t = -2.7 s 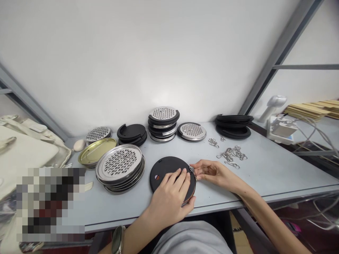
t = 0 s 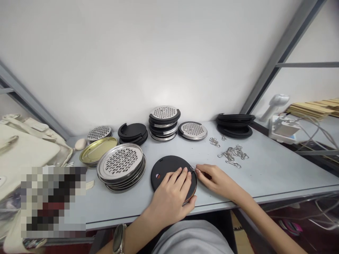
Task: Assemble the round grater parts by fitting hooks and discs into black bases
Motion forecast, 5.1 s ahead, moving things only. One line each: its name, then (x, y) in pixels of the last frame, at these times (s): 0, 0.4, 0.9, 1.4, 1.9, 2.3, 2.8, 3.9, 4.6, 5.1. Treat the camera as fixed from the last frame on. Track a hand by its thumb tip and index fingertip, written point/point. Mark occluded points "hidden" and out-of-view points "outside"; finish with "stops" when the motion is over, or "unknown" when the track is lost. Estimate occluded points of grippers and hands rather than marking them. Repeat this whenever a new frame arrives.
right hand: (196, 171)/(203, 181) (197, 173)/(204, 180) (197, 172)/(203, 179) (197, 172)/(198, 175) (203, 166)/(200, 173) (200, 167)/(198, 168) (198, 171)/(196, 172) (196, 169)/(203, 177) (194, 171)/(203, 177) (194, 167)/(202, 175)

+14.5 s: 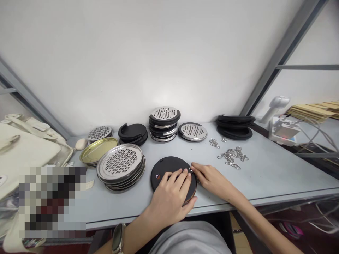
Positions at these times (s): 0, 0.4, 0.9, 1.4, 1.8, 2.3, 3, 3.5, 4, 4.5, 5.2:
left hand: (197, 198)/(193, 176) (197, 198)/(193, 175) (196, 196)/(192, 174) (193, 195)/(191, 174) (192, 199)/(194, 181) stops
right hand: (192, 167)/(196, 176) (194, 169)/(197, 177) (195, 170)/(198, 178) (195, 171)/(203, 181) (196, 170)/(203, 180) (194, 168)/(202, 177) (196, 173)/(203, 180) (196, 173)/(203, 180) (197, 174)/(205, 181) (195, 171)/(204, 182) (195, 171)/(203, 181)

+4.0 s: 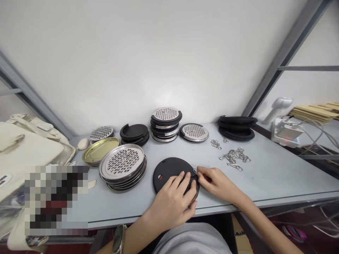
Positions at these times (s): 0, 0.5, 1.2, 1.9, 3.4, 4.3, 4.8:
right hand: (198, 175)/(206, 182) (196, 172)/(205, 182) (196, 171)/(204, 182) (197, 170)/(204, 178) (198, 172)/(200, 180) stops

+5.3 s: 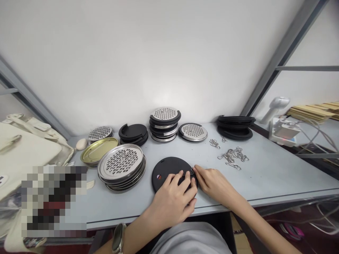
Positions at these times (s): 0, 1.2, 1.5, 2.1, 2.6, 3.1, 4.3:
right hand: (196, 172)/(197, 178) (195, 171)/(202, 180) (195, 172)/(200, 178) (195, 171)/(200, 178) (196, 169)/(198, 173) (195, 169)/(191, 169) (199, 179)/(192, 169)

